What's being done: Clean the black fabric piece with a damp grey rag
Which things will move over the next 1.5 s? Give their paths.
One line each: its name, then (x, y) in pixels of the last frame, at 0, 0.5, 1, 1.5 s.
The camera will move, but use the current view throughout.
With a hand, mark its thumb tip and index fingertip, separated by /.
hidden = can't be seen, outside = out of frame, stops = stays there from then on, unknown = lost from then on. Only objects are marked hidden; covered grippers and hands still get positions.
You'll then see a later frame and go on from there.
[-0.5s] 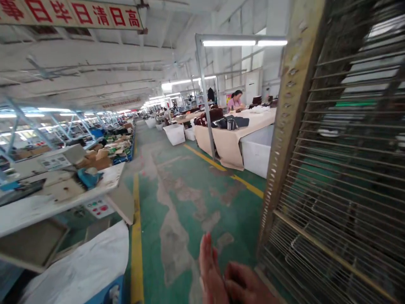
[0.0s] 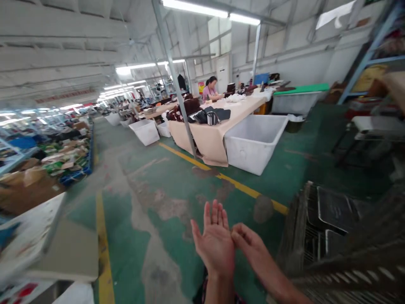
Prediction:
left hand: (193, 218)/(207, 203) (206, 127)/(214, 127) (254, 105)/(260, 105) (281, 91)/(289, 91)
right hand: (231, 231)/(235, 242) (216, 134)/(216, 137) (260, 111)/(259, 115) (295, 92)/(292, 96)

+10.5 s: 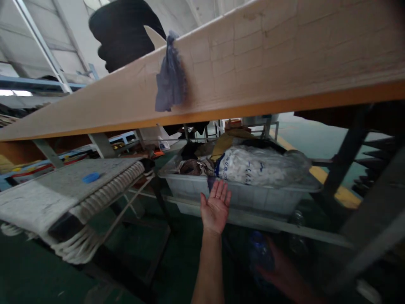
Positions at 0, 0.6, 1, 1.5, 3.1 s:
clear blue plastic water bottle: hidden (287, 294) outside outside (295, 285)
left hand: (202, 191)/(217, 182) (234, 250)/(253, 242) (246, 260)/(267, 255) (258, 269)/(278, 268) (252, 252)/(257, 242)

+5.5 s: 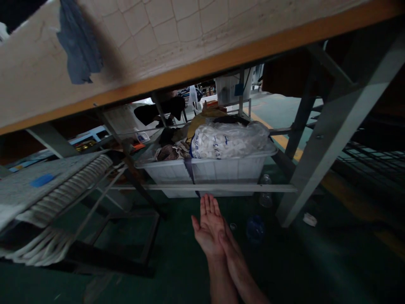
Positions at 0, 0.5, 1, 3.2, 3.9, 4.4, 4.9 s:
left hand: (197, 214)/(205, 198) (201, 218)/(209, 202) (198, 218)/(206, 200) (227, 216)/(227, 208) (240, 222)/(228, 209) (221, 212)/(225, 213) (214, 212)/(220, 212)
right hand: (222, 217)/(214, 213) (222, 220)/(217, 211) (226, 220)/(220, 217) (239, 207)/(227, 197) (251, 206)/(231, 203) (232, 229)/(224, 216) unknown

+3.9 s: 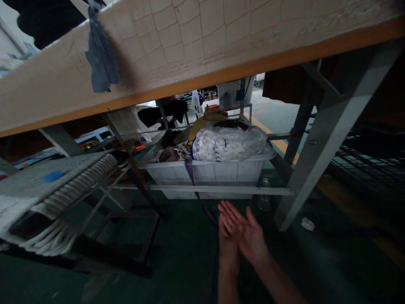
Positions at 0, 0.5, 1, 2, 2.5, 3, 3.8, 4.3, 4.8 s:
clear blue plastic water bottle: (252, 231) (252, 231) (252, 231) (252, 231) (252, 231) (252, 231) (253, 225) (236, 228) (246, 231)
left hand: (236, 221)/(226, 209) (219, 211)/(223, 212) (212, 210)/(218, 211) (199, 210)/(205, 209) (219, 218)/(223, 214) (228, 220)/(224, 211) (213, 219)/(220, 210) (204, 215)/(215, 205) (204, 220)/(217, 211)
right hand: (247, 206)/(229, 202) (228, 226)/(221, 214) unknown

